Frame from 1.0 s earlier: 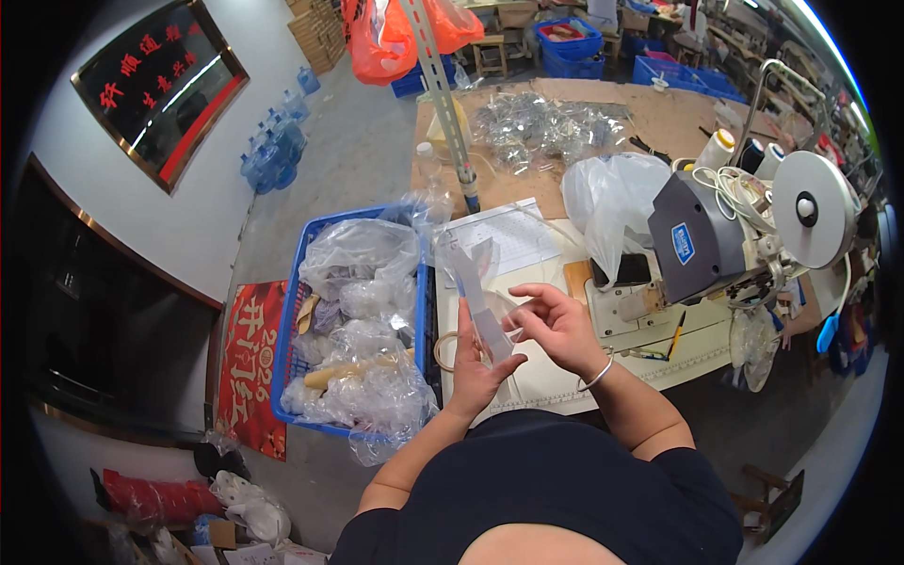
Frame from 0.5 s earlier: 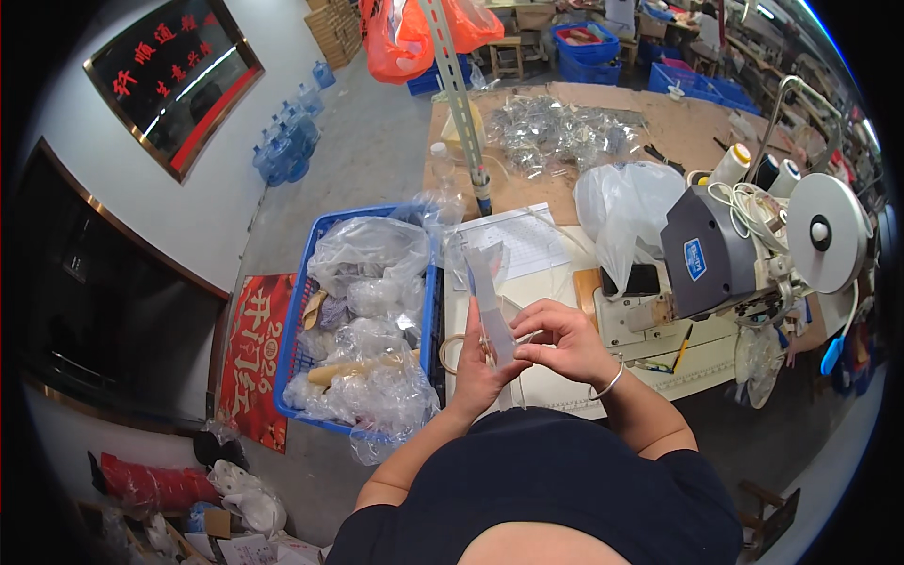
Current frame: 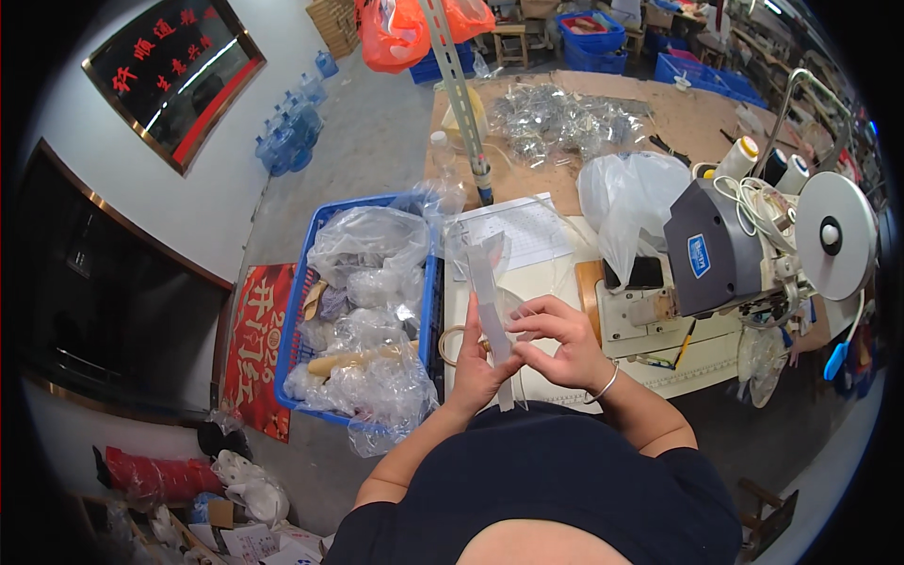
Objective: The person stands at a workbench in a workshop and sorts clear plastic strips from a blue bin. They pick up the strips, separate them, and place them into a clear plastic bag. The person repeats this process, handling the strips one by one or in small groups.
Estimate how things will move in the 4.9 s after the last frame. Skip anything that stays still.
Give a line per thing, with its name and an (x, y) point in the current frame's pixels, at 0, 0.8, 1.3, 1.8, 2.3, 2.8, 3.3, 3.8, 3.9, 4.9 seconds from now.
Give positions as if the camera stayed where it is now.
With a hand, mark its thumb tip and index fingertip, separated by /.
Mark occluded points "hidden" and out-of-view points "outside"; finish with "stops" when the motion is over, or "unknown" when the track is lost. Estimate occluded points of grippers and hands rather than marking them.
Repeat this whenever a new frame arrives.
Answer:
right hand: (520, 343)/(515, 328) (516, 356)/(510, 339) (520, 353)/(512, 339) (530, 337)/(528, 325) (518, 353)/(515, 338) (527, 346)/(506, 330) (514, 358)/(521, 331) (509, 361)/(517, 339) (509, 362)/(519, 338) (516, 355)/(520, 337)

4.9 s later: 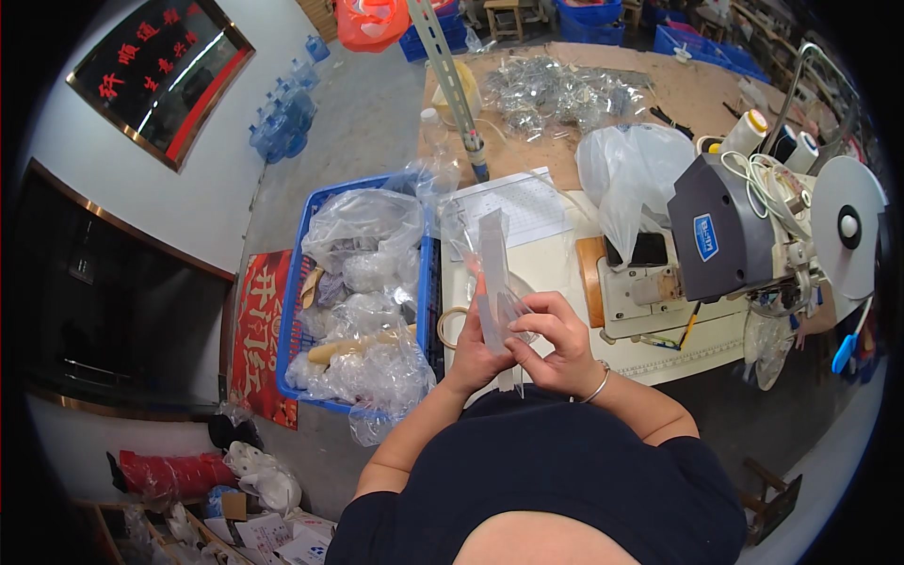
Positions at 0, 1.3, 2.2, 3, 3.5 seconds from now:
bunch of clear plastic strips: (496, 285) (495, 285) (488, 287) (575, 333) (553, 352)
left hand: (528, 350)/(481, 274) (530, 340)/(476, 272) (511, 324)/(495, 286) (575, 373)/(584, 322) (560, 392)/(558, 365)
right hand: (512, 343)/(515, 325) (519, 324)/(514, 316) (512, 337)/(539, 274) (583, 457)/(596, 443) (626, 447)/(610, 453)

